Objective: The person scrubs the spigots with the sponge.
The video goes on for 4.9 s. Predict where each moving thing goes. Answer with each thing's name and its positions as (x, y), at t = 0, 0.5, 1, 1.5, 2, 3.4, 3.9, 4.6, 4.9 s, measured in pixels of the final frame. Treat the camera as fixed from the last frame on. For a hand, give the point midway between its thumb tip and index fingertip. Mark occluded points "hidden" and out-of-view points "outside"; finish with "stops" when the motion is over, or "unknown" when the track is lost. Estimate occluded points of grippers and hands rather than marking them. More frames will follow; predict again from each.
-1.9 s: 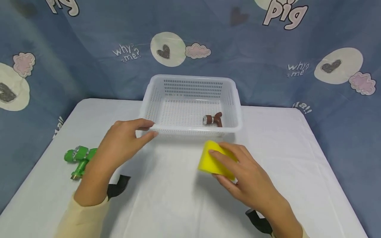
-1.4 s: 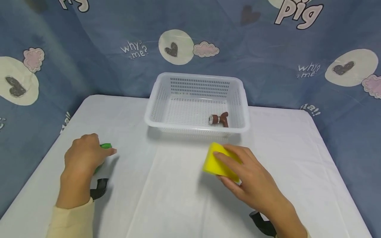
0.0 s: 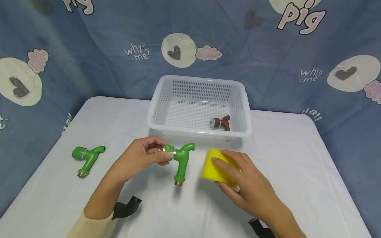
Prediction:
yellow sponge: (219, 168) (208, 175) (222, 164) (221, 165) (215, 170) (221, 165) (213, 170) (211, 172) (218, 166)
green spigot: (182, 157) (191, 166) (195, 166) (193, 167) (193, 169) (195, 170) (192, 170) (191, 170) (194, 170)
left hand: (165, 152) (181, 161) (179, 158) (177, 157) (179, 158) stops
right hand: (208, 171) (200, 179) (212, 167) (213, 169) (206, 173) (211, 170) (205, 173) (204, 175) (208, 171)

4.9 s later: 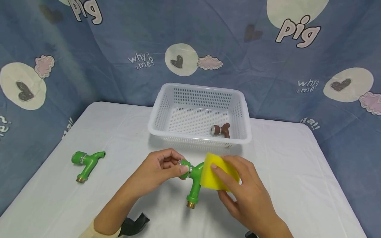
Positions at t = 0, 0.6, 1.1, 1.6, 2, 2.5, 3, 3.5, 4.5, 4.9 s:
yellow sponge: (219, 173) (221, 171) (217, 175) (215, 176) (222, 171) (224, 168) (219, 172) (216, 175) (214, 177) (226, 167)
right hand: (209, 177) (211, 176) (207, 179) (205, 179) (210, 176) (214, 175) (209, 176) (207, 179) (206, 179) (215, 172)

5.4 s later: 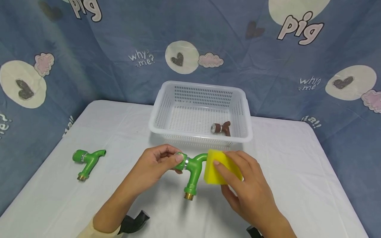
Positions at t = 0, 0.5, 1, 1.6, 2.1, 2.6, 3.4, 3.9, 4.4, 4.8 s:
yellow sponge: (223, 168) (217, 173) (222, 168) (215, 177) (226, 165) (217, 175) (222, 168) (215, 177) (229, 165) (218, 175)
right hand: (214, 173) (209, 177) (214, 173) (205, 181) (217, 171) (208, 178) (213, 174) (206, 180) (218, 171) (208, 178)

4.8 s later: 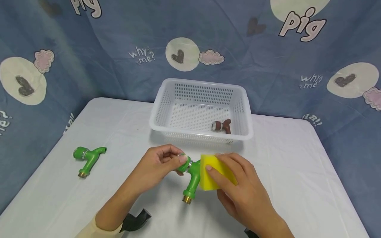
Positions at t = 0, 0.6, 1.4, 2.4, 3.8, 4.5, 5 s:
yellow sponge: (218, 173) (221, 169) (216, 178) (230, 163) (222, 173) (225, 166) (231, 163)
green spigot: (194, 171) (195, 174) (192, 173) (200, 174) (203, 181) (205, 180) (202, 174)
left hand: (181, 158) (181, 160) (186, 167) (188, 171) (191, 177) (189, 176) (186, 170)
right hand: (208, 175) (212, 173) (206, 179) (218, 165) (213, 174) (216, 165) (221, 163)

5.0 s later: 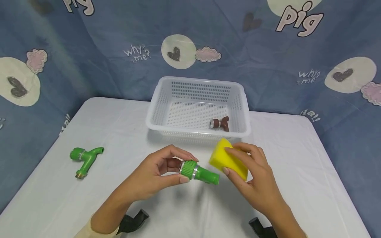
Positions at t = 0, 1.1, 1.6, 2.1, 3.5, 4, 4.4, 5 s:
yellow sponge: (229, 161) (218, 172) (219, 171) (214, 172) (212, 176) (203, 185) (212, 185) (217, 171)
green spigot: (200, 173) (193, 155) (195, 156) (194, 153) (194, 153) (195, 154) (188, 147) (183, 141)
left hand: (183, 169) (173, 151) (177, 156) (175, 153) (176, 154) (177, 156) (170, 147) (164, 143)
right hand: (219, 161) (209, 174) (210, 174) (203, 175) (201, 178) (193, 189) (200, 188) (206, 172)

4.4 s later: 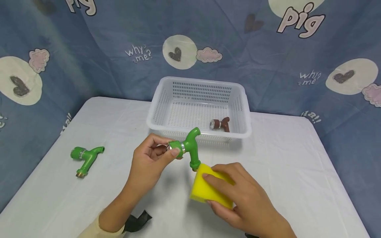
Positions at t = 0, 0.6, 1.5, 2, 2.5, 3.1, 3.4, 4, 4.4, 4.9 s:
yellow sponge: (212, 186) (217, 172) (221, 167) (226, 163) (223, 165) (224, 166) (232, 158) (228, 176) (225, 179) (225, 178)
green spigot: (189, 147) (184, 141) (196, 155) (196, 153) (195, 153) (205, 173) (209, 177) (204, 176) (199, 171) (198, 170)
left hand: (171, 147) (165, 143) (175, 152) (176, 152) (176, 152) (187, 174) (189, 179) (191, 176) (191, 170) (190, 169)
right hand: (200, 188) (206, 173) (214, 166) (216, 163) (212, 165) (215, 166) (222, 161) (217, 179) (212, 179) (212, 181)

